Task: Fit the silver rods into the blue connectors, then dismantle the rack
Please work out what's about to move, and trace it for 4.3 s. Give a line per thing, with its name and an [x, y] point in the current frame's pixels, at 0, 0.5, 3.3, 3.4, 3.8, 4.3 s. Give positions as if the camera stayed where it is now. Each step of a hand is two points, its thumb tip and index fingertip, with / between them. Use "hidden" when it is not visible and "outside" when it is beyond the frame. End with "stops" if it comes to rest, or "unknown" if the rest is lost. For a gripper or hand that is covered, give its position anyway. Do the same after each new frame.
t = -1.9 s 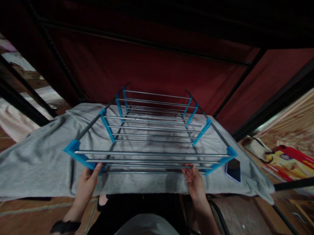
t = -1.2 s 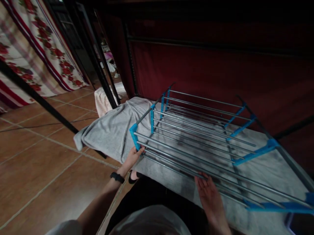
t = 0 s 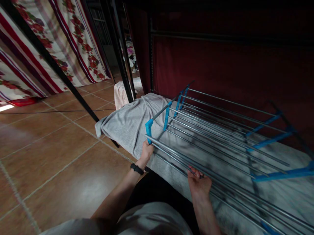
silver rod rack with blue connectors: [212, 147] [213, 147] [218, 143] [218, 143] [208, 136] [208, 134]
left hand: [155, 144]/[155, 144] [156, 146]/[158, 146] [180, 98]/[177, 96] [216, 117]/[217, 112] [242, 143]/[244, 139] [258, 143]/[254, 143]
right hand: [202, 168]/[203, 176] [204, 167]/[205, 176] outside outside [313, 171]/[310, 165] [307, 170]/[307, 162]

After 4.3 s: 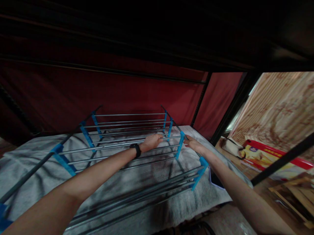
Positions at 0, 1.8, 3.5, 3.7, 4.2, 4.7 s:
silver rod rack with blue connectors: [125, 158] [126, 156] [133, 159] [135, 160] stops
left hand: [162, 140]/[163, 140] [181, 139]/[179, 140] [183, 141]/[180, 141] [181, 143]/[179, 138] [121, 155]/[129, 146] outside
right hand: [182, 142]/[181, 137] [182, 142]/[180, 139] [182, 142]/[180, 138] [182, 142]/[180, 138] [190, 141]/[189, 134] outside

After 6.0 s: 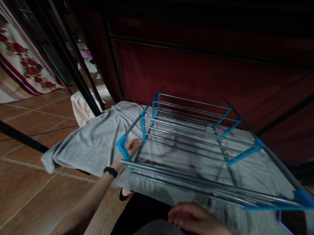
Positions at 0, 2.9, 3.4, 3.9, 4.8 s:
silver rod rack with blue connectors: [189, 145] [186, 148] [189, 153] [188, 153] [186, 151]
left hand: [139, 147]/[137, 141] [144, 142]/[144, 140] [115, 151]/[122, 149] [112, 142]/[130, 139] [127, 158]/[123, 155]
right hand: [179, 224]/[170, 221] [181, 181]/[173, 171] [188, 175]/[180, 166] [187, 174]/[180, 166] [157, 169]/[146, 160]

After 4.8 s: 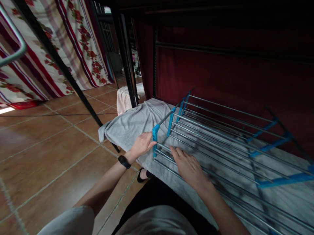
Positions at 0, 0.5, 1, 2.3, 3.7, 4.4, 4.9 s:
silver rod rack with blue connectors: [212, 150] [212, 151] [212, 150] [213, 150] [214, 153] [212, 146] [218, 144]
left hand: [157, 143]/[153, 140] [157, 144]/[153, 142] [157, 140]/[160, 137] [157, 144]/[160, 138] [164, 136]/[164, 139] [162, 131]/[161, 136] unknown
right hand: [181, 158]/[171, 148] [158, 146]/[157, 145] [158, 145]/[156, 142] [159, 145]/[158, 144] [196, 167]/[196, 161] [202, 167]/[203, 166] [207, 169]/[208, 167]

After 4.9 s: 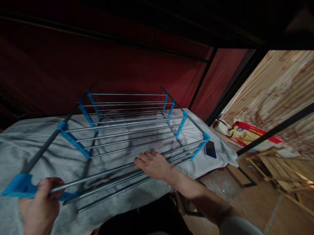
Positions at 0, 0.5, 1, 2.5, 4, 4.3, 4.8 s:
silver rod rack with blue connectors: [135, 138] [134, 140] [137, 141] [136, 148] [141, 145] stops
right hand: [136, 168]/[138, 164] [136, 166]/[138, 162] [143, 163]/[143, 160] [136, 168]/[135, 164] [120, 182]/[119, 182] [120, 179]/[117, 178] [120, 179]/[116, 179]

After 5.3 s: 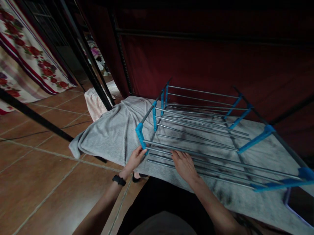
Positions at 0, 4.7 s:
silver rod rack with blue connectors: [196, 138] [191, 124]
left hand: [147, 150]/[148, 148] [161, 117]/[162, 116]
right hand: [175, 158]/[170, 153] [171, 105]/[169, 103]

